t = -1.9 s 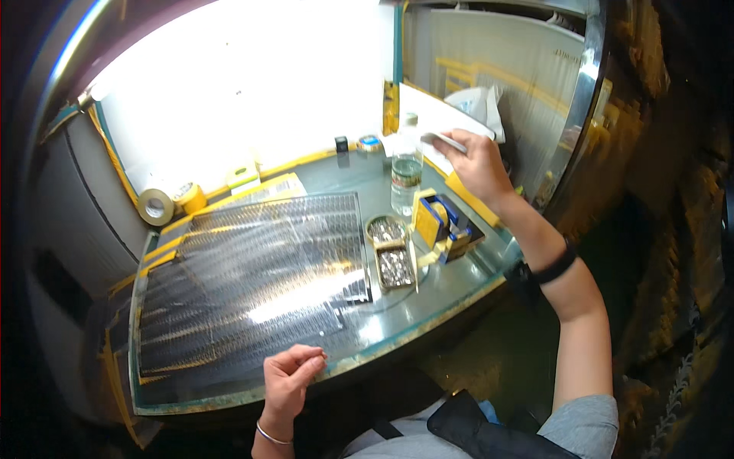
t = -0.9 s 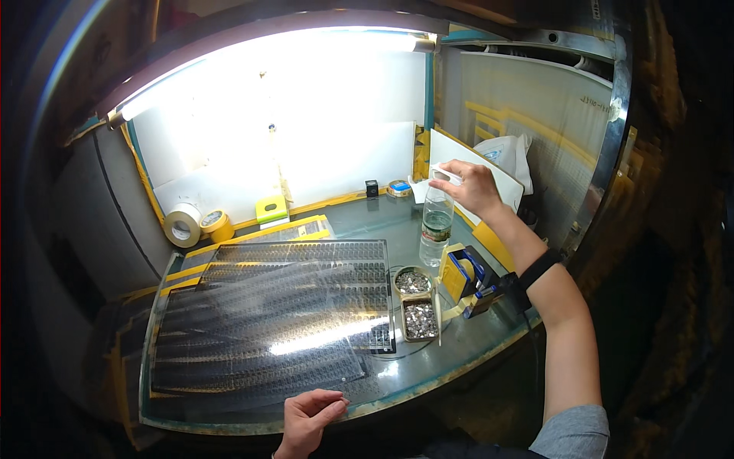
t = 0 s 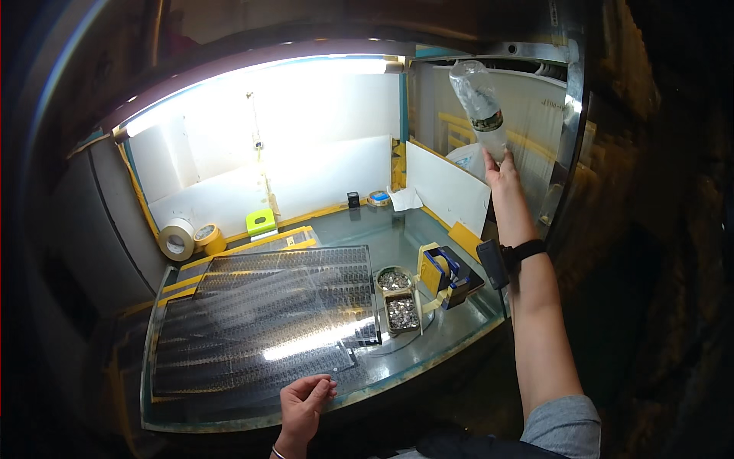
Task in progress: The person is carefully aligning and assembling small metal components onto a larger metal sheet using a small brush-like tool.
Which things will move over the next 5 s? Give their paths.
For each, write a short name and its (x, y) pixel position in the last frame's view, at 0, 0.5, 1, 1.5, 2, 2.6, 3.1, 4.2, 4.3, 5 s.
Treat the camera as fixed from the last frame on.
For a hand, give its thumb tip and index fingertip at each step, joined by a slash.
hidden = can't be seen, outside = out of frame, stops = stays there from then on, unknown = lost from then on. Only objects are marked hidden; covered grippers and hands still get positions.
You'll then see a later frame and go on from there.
clear plastic bottle with green label: (484, 112) (425, 175) (412, 228) stops
folded white tissue: (482, 142) (478, 137) (417, 179) (394, 338) (373, 399) (405, 351) (455, 313) (453, 309) stops
tiny metal disc: hidden hidden hidden hidden hidden (374, 382) (379, 356) (399, 356) (399, 355) hidden
left hand: (322, 382)/(327, 377) (324, 387)/(328, 381) (326, 393)/(329, 385) (344, 387)/(339, 374) (356, 400)/(350, 382) (355, 388)/(354, 374) (363, 361)/(362, 349) (387, 362)/(383, 350) (387, 361)/(383, 349) (391, 307)/(387, 307)
right hand: (510, 146)/(500, 147) (465, 131)/(472, 132) (404, 189)/(409, 178) (394, 342)/(375, 329) (386, 398)/(365, 392) (399, 358)/(390, 351) (444, 314)/(443, 304) (443, 312)/(441, 303) (443, 310)/(442, 301) (441, 307)/(441, 297)

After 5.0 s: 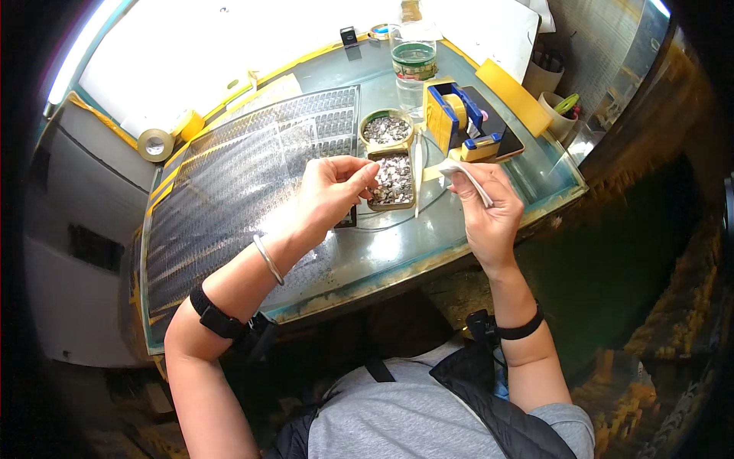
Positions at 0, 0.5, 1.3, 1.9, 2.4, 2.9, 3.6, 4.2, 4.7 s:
folded white tissue: (470, 179) (431, 178) (451, 194) stops
white-handled craft knife: (419, 181) (419, 181) (384, 308) (369, 316) (368, 316) (367, 317) (364, 321) (353, 295) (360, 293)
tiny metal disc: (307, 292) (307, 292) (307, 292) (307, 292) (307, 292) hidden hidden hidden (283, 276)
left hand: (379, 170)/(376, 170) (398, 240)/(408, 226) (313, 314)/(297, 288) (317, 317)/(303, 291) (318, 318)/(305, 293) (317, 320)/(305, 296) (317, 318)/(304, 293) (312, 294)/(307, 289) (282, 280)/(292, 270)
right hand: (452, 178)/(453, 161) (445, 196)/(435, 163) (357, 296)/(342, 286) (347, 304)/(335, 299) (349, 303)/(337, 298) (348, 305)/(335, 300) (339, 299)/(328, 294) (326, 281)/(317, 270) (312, 287)/(306, 261)

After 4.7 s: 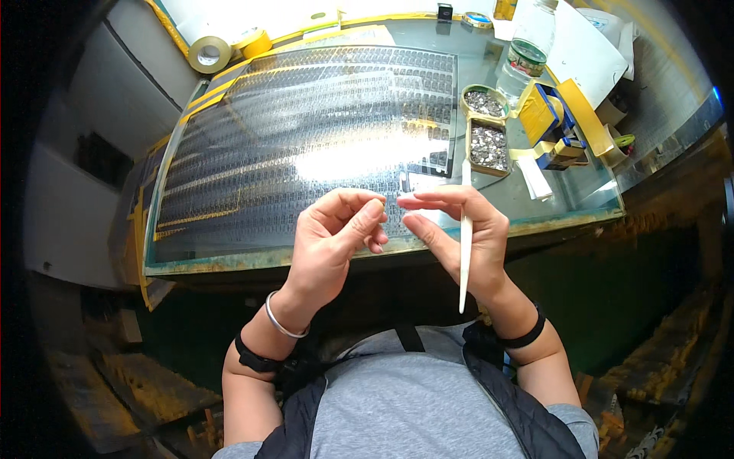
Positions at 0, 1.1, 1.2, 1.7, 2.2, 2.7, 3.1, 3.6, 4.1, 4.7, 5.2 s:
white-handled craft knife: (466, 238) (476, 245) (474, 246) (470, 251) (476, 242) (605, 244) (614, 266) (606, 256) (523, 219) (521, 221) (485, 185)
transparent patterned film sheet: (284, 161) (284, 161) (284, 161) (284, 161) (284, 161) (284, 161) (284, 161) (284, 161) (284, 161) (284, 161) (293, 182)
tiny metal disc: (383, 202) (415, 220) (415, 219) (414, 225) (415, 231) hidden hidden hidden hidden hidden hidden
left hand: (373, 207)/(382, 201) (405, 229)/(411, 212) (406, 230)/(412, 212) (409, 235)/(416, 219) (405, 236)/(415, 228) (390, 218)/(406, 221) (360, 228)/(362, 236) (436, 182)/(428, 183) (474, 141)/(475, 135) (432, 246)/(452, 183) (288, 298)/(300, 295)
right hand: (406, 222)/(413, 193) (420, 226)/(443, 214) (420, 226)/(442, 217) (414, 231)/(440, 223) (419, 233)/(442, 224) (581, 204)/(590, 208) (606, 241)/(612, 247) (598, 221)/(603, 217) (500, 189)/(510, 182) (504, 187)/(509, 183) (448, 157)/(450, 155)

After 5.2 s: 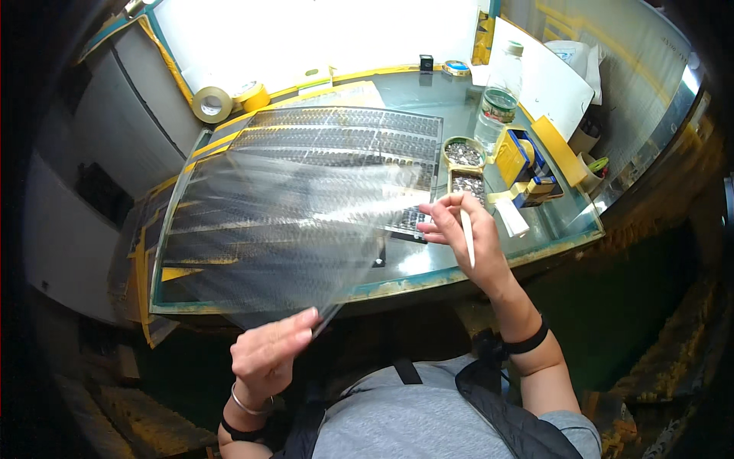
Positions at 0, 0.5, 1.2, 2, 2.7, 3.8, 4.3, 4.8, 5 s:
white-handled craft knife: (467, 229) (463, 223) (480, 286) (472, 295) (463, 298) (450, 274) (451, 279) (444, 282) (453, 274)
transparent patterned film sheet: (300, 235) (315, 220) (323, 199) stops
left hand: (299, 335)/(310, 331) (301, 349)/(319, 347) (388, 306)/(381, 267) (402, 297)/(406, 269) (412, 298)/(407, 274) (403, 264)/(406, 257) (404, 284)/(405, 269) (407, 283)/(408, 270) (411, 283)/(406, 275)
right hand: (432, 208)/(434, 206) (426, 209)/(431, 203) (447, 270)/(438, 250) (440, 285)/(439, 278) (434, 285)/(433, 280) (424, 263)/(426, 253) (424, 265)/(425, 255) (423, 270)/(427, 268) (423, 267)/(429, 264)

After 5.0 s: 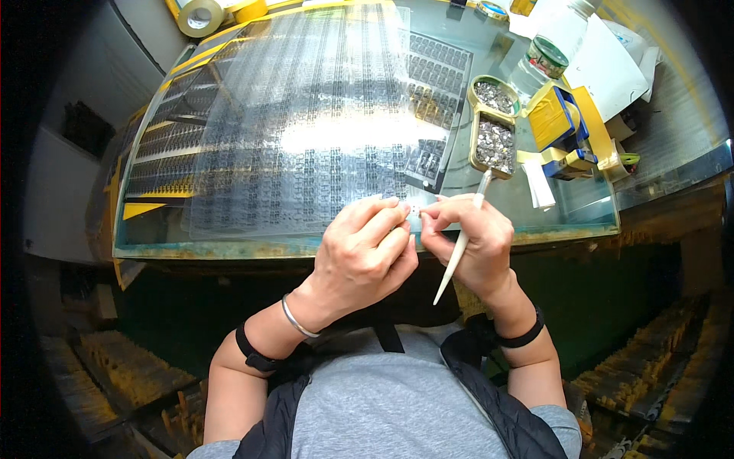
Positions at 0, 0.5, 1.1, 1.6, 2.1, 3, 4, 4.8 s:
folded white tissue: (539, 184) (539, 184) (539, 184) (539, 184) (539, 184) (539, 184) (483, 247) (439, 273)
white-handled craft knife: (462, 239) (481, 230) (462, 219) (455, 219) (603, 275) (537, 227) (520, 169) (520, 169)
left hand: (408, 239)/(405, 229) (405, 235)/(401, 231) (422, 218)/(421, 206) (408, 214)/(411, 205) (332, 219)/(322, 192) (357, 275)/(359, 269) (405, 262)/(418, 254) (404, 262)/(405, 235)
right hand: (426, 222)/(436, 220) (450, 197)/(469, 202) (439, 207)/(453, 200) (431, 207)/(451, 204) (602, 248)/(607, 260) (526, 203)/(543, 182) (476, 252)/(477, 239) (432, 261)/(434, 258)

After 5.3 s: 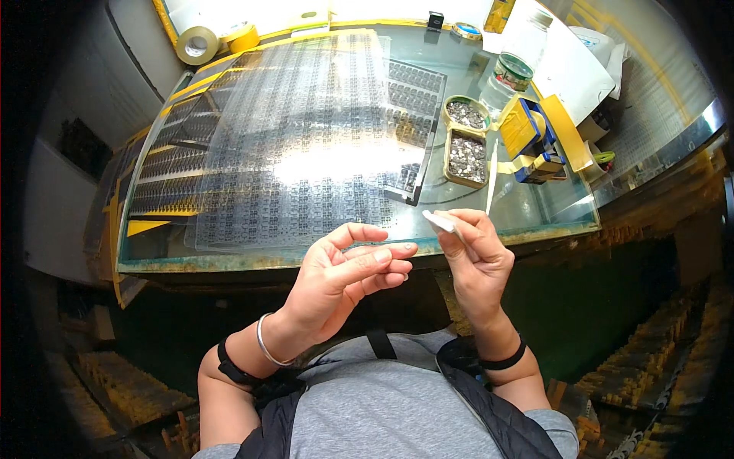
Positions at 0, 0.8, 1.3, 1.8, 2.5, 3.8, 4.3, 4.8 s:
folded white tissue: (442, 223) (425, 273) (516, 192) stops
white-handled craft knife: (493, 178) (493, 178) (493, 178) (493, 178) (490, 207) (497, 237) (486, 224) (483, 202)
left hand: (381, 249)/(382, 234) (386, 261)/(388, 243) (397, 252)/(394, 230) (477, 151)/(465, 153) (461, 262)/(488, 249) (463, 149)/(454, 146) (432, 182)/(436, 181) (407, 246)/(414, 241)
right hand: (435, 236)/(437, 215) (420, 262)/(418, 259) (505, 201)/(525, 170) (529, 186)/(540, 172) (488, 211)/(500, 184) (489, 196)/(497, 185) (483, 191)/(494, 172) (495, 212)/(511, 187)

